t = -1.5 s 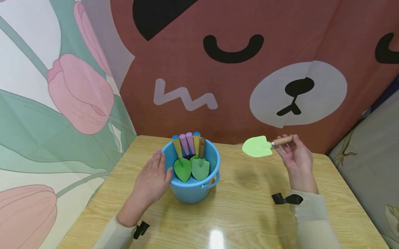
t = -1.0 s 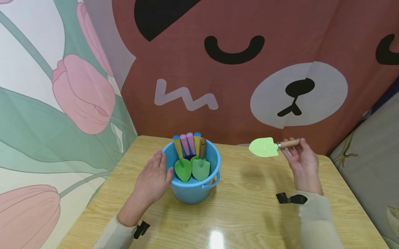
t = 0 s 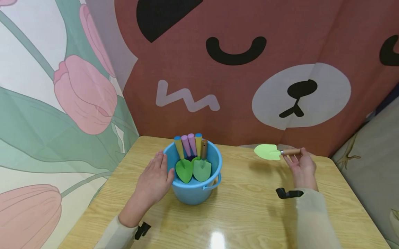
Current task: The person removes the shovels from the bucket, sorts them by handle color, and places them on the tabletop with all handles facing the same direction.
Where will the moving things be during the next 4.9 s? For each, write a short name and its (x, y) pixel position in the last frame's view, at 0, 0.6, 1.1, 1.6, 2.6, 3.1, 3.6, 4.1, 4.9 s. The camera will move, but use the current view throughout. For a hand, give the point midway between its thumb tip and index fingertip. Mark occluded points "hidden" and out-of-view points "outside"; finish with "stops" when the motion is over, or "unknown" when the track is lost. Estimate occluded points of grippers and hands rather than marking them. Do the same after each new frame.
light green shovel with wooden handle: (277, 152) (274, 151) (270, 151) (268, 151) (265, 152) stops
right hand: (306, 148) (300, 147) (294, 149) (292, 149) (288, 149) stops

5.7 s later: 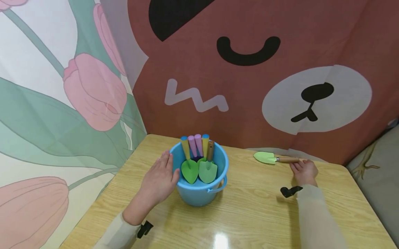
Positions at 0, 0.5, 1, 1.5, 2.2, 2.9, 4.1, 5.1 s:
right hand: (309, 160) (314, 160) (319, 158) (317, 151) (308, 144) (296, 139) (273, 133) (250, 131)

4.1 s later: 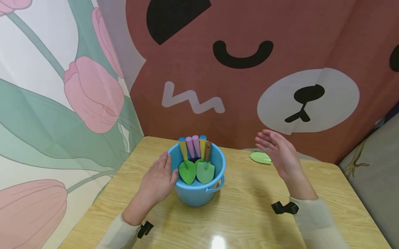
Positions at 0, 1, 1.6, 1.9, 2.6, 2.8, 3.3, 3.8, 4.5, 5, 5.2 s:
right hand: (268, 133) (246, 132) (234, 134) (228, 135) (218, 138) (215, 138) (212, 142) (211, 143) (210, 145) (209, 149) (208, 149)

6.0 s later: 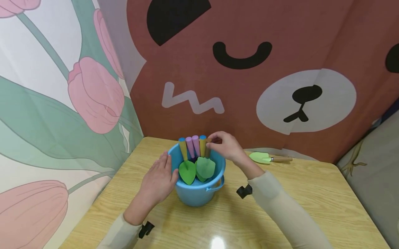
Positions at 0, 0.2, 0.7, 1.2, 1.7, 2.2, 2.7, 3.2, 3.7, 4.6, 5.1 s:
light green shovel with wooden handle: (206, 160) (207, 157) (208, 152) (206, 152) (206, 150) (207, 148) (213, 143) (220, 139) (228, 137) (244, 138) (249, 139)
right hand: (209, 143) (210, 138) (213, 127) (218, 125) (222, 124) (226, 122) (235, 118) (244, 117) (253, 116) (273, 120) (279, 123)

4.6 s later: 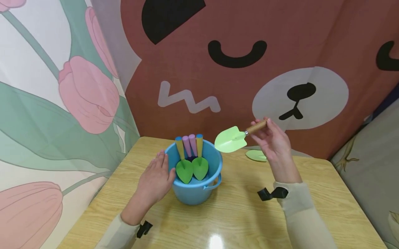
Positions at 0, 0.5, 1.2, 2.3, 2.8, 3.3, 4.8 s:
light green shovel with wooden handle: (240, 136) (246, 138) (251, 142) (259, 146) (262, 148) (263, 151) (267, 157)
right hand: (268, 118) (274, 122) (280, 128) (288, 136) (291, 139) (292, 143) (296, 152)

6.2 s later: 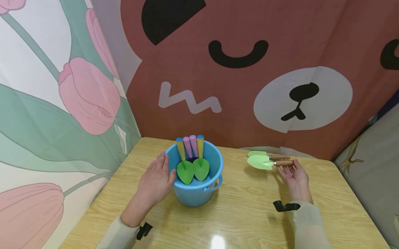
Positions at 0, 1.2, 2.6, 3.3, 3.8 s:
right hand: (297, 159) (296, 163) (294, 165) stops

